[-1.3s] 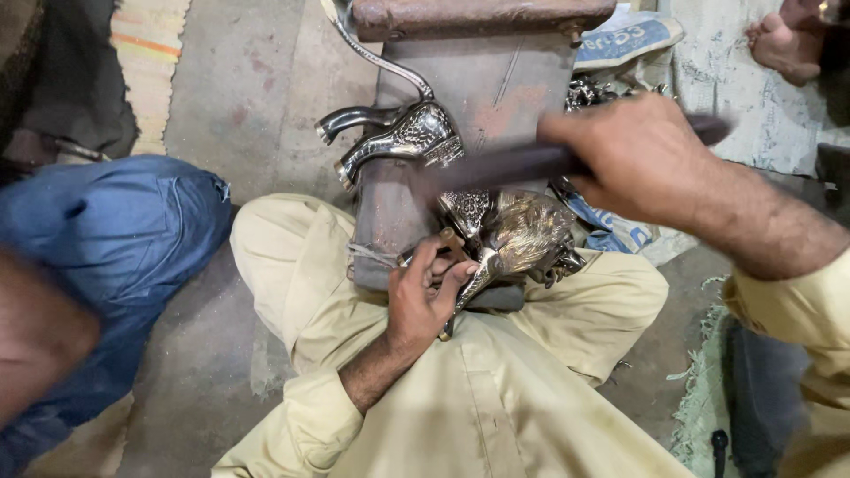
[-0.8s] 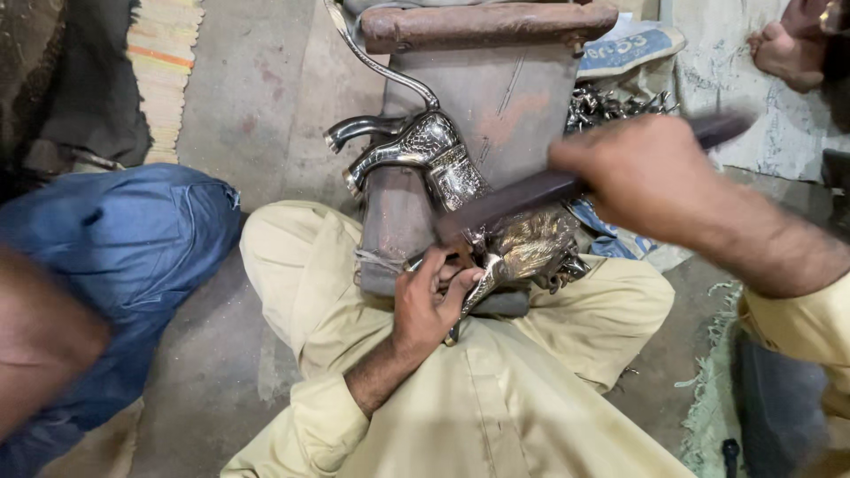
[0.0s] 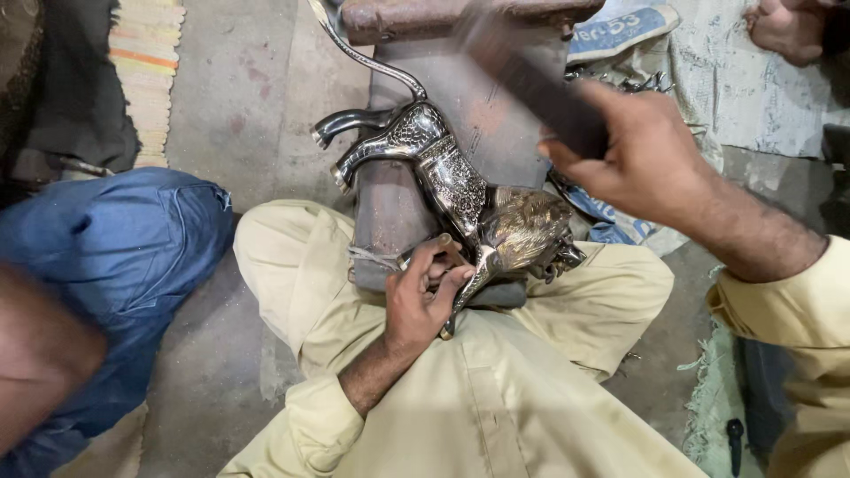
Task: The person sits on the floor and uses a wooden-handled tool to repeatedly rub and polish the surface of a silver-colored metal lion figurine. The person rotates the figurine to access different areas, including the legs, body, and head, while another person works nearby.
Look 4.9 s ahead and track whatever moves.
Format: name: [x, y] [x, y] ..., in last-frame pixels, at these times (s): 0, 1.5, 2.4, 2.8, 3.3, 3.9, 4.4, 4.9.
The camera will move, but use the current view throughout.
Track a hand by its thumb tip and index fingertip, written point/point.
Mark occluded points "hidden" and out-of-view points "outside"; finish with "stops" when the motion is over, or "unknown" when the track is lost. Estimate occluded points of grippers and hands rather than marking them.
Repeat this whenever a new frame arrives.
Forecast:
dark wooden mallet stick: [558, 104] [568, 164] [573, 160] [573, 188] [571, 188] [582, 191] [571, 195] [580, 186]
small brown chisel: [444, 248] [457, 262] [450, 268] [455, 268] [450, 270] [449, 274] [455, 271] [447, 273]
right hand: [556, 154]/[565, 122] [571, 180]/[562, 147] [573, 183]/[570, 153] [583, 203]/[565, 173] [576, 200]/[559, 175] [573, 200]/[556, 178] [579, 205]/[563, 183] [578, 205]/[562, 175]

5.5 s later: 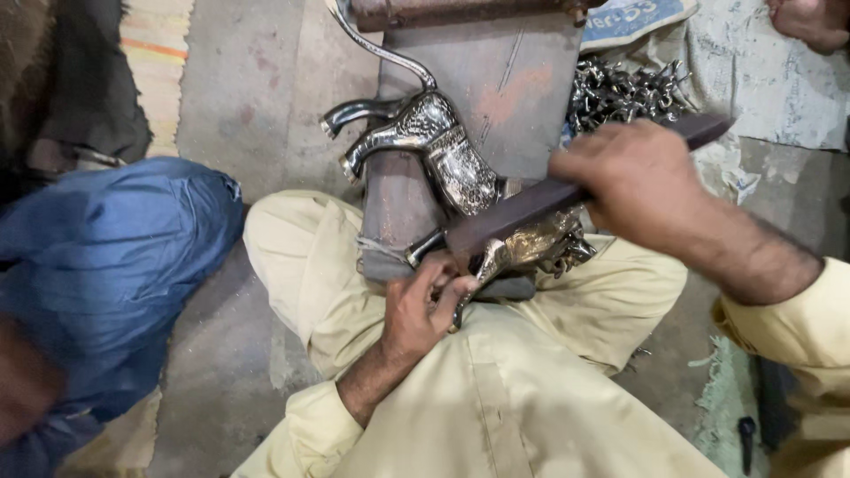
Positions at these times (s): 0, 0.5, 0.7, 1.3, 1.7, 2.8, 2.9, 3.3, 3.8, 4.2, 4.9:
dark wooden mallet stick: [588, 181] [592, 186] [591, 183] [579, 178] [580, 186] [595, 200] [613, 207] [623, 216] [629, 264] [595, 283] [657, 225]
small brown chisel: [452, 267] [454, 273] [454, 271] [459, 271] [462, 271] [462, 272] [455, 274] [456, 272] [433, 240] [489, 238] [490, 235]
left hand: [468, 283]/[456, 262] [468, 286]/[460, 264] [471, 284]/[462, 263] [468, 286]/[462, 254] [467, 286]/[462, 251] [469, 291]/[463, 264] [460, 282]/[459, 257] [465, 291]/[465, 262] [445, 263]/[436, 230] [491, 256]/[496, 221] [494, 252]/[499, 219]
right hand: [591, 190]/[572, 177] [593, 204]/[573, 181] [587, 199]/[574, 179] [583, 195]/[572, 169] [586, 193]/[570, 169] [603, 210]/[585, 186] [611, 225]/[591, 199] [604, 248]/[614, 215] [606, 264]/[607, 259] [579, 279]/[573, 269] [656, 229]/[647, 197]

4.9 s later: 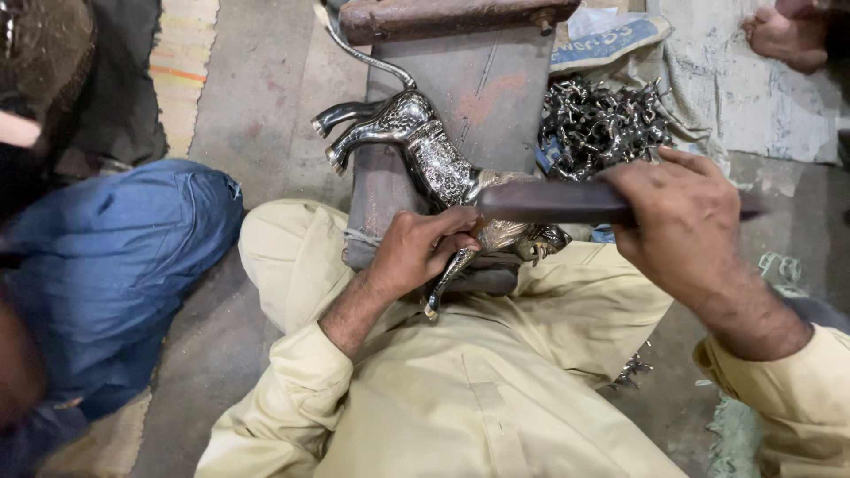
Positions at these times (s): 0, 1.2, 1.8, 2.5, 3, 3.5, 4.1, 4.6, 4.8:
silver metal lion figurine: [440, 163] [436, 163] [444, 161] [445, 168] [445, 162] [445, 165] [446, 168] [451, 168] [455, 172]
dark wooden mallet stick: [619, 203] [647, 204] [635, 220] [643, 221] [638, 234] [632, 237] [662, 215] [665, 234] [635, 256]
small brown chisel: [470, 226] [470, 221] [491, 231] [492, 238] [487, 226] [494, 240] [496, 242] [500, 242] [493, 232]
left hand: [475, 242]/[477, 210] [476, 240]/[481, 205] [483, 248]/[493, 218] [470, 250]/[494, 223] [486, 246]/[493, 215] [484, 258]/[499, 227] [482, 260]/[499, 228] [486, 257]/[501, 228] [490, 256]/[501, 222]
right hand: [619, 208]/[606, 177] [633, 217]/[621, 186] [631, 215]/[621, 194] [638, 227]/[641, 199] [630, 248]/[626, 213] [632, 239]/[623, 210] [624, 219]/[648, 204] [639, 224]/[649, 223] [628, 267]/[628, 236]

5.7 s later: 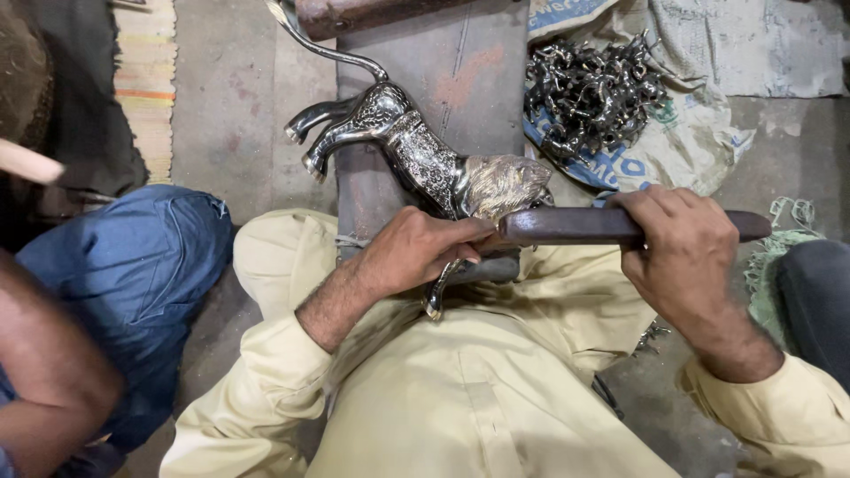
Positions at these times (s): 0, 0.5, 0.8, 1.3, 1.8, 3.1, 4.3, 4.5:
silver metal lion figurine: [426, 158] [425, 166] [425, 164] [426, 166] [442, 142] [475, 184] [465, 181] [468, 185]
dark wooden mallet stick: [635, 226] [634, 227] [658, 223] [649, 251] [663, 294] [590, 297] [657, 301] [654, 305]
small brown chisel: [486, 242] [484, 247] [485, 248] [484, 239] [467, 243] [511, 271] stops
left hand: [468, 259]/[490, 224] [466, 262]/[491, 229] [464, 261]/[487, 232] [479, 253]/[490, 225] [486, 250]/[495, 235] [500, 287]/[516, 263] [489, 287]/[517, 259] [493, 285]/[520, 257]
right hand: [633, 230]/[619, 201] [637, 230]/[625, 202] [623, 230]/[642, 223] [638, 265]/[633, 233] [650, 309]/[662, 294] [570, 318]/[580, 290] [646, 303]/[655, 273] [646, 307]/[653, 280]

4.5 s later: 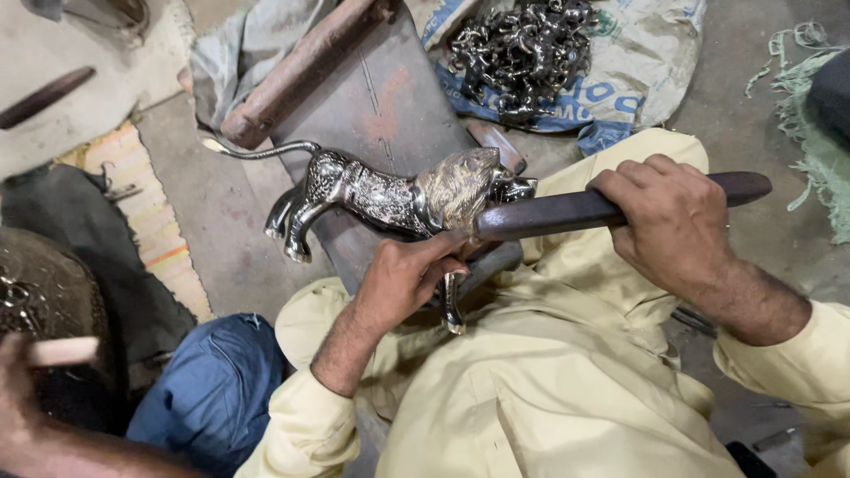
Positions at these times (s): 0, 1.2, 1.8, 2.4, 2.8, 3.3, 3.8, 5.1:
silver metal lion figurine: [384, 199] [380, 194] [374, 200] [362, 205] stops
dark wooden mallet stick: [622, 206] [602, 203] [611, 186] [618, 187] [579, 204] [580, 210] [589, 206] [586, 213]
left hand: [460, 269]/[465, 232] [454, 271]/[460, 240] [453, 278]/[454, 248] [448, 273]/[451, 238] [451, 281]/[455, 247] stops
right hand: [617, 211]/[604, 183] [605, 203]/[580, 179] [599, 205]/[586, 182] [596, 197]/[595, 177] [588, 223]/[578, 192] [596, 208]/[572, 186] [599, 215]/[581, 185] [570, 227]/[568, 199]

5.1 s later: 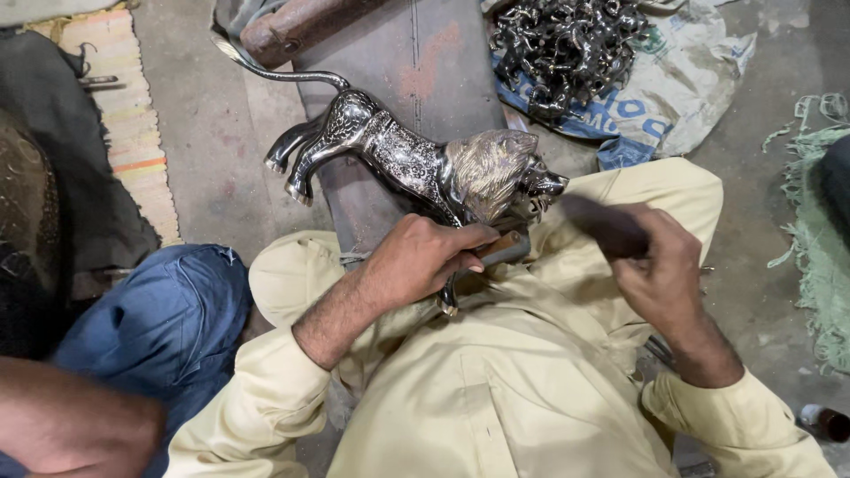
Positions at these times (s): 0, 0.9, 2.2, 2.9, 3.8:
dark wooden mallet stick: [620, 232] [613, 242] [601, 229] [585, 216] [579, 219]
small brown chisel: [494, 246] [489, 248] [477, 244] stops
left hand: [479, 266]/[492, 236] [473, 269]/[489, 236] [470, 271]/[477, 239] stops
right hand: [600, 242]/[607, 214] [611, 246]/[606, 222] [601, 235]/[598, 211] [574, 235]/[584, 215] [582, 226]/[578, 198]

